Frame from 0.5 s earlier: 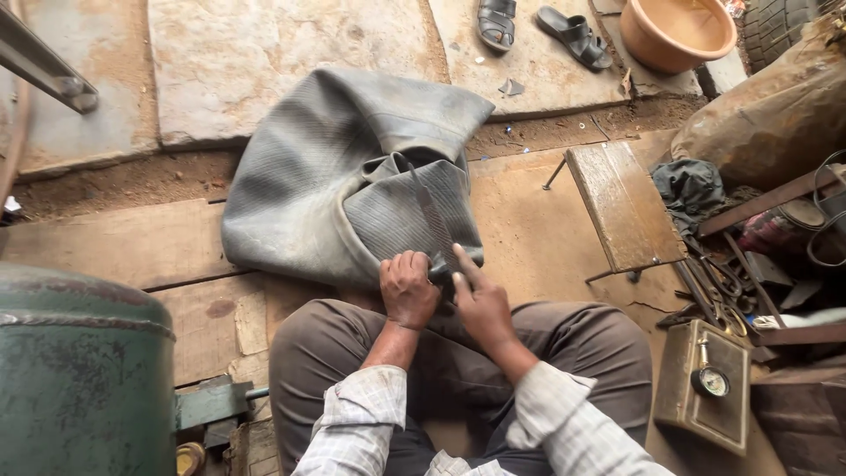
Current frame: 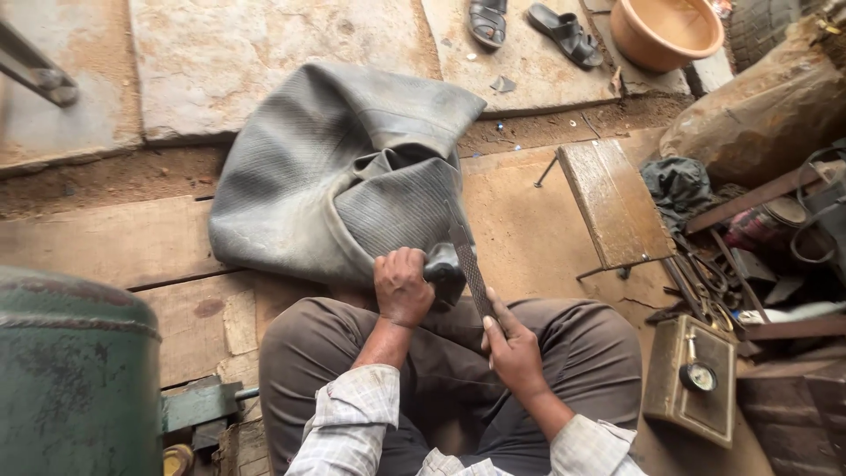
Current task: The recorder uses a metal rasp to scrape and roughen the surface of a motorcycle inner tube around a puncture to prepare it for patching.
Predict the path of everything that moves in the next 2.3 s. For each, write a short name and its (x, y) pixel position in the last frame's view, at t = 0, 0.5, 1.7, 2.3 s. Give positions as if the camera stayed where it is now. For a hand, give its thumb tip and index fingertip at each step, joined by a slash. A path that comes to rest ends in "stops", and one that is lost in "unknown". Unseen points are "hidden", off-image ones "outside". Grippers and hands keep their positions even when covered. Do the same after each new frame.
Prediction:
metal rasp: (467, 255) (458, 270) (434, 222) (437, 220)
left hand: (416, 271)/(422, 261) (440, 293)/(430, 260) (424, 277)/(425, 271) (425, 277)/(426, 270)
right hand: (485, 324)/(488, 290) (474, 316)/(470, 313) (448, 275)/(451, 246) (449, 275)/(452, 245)

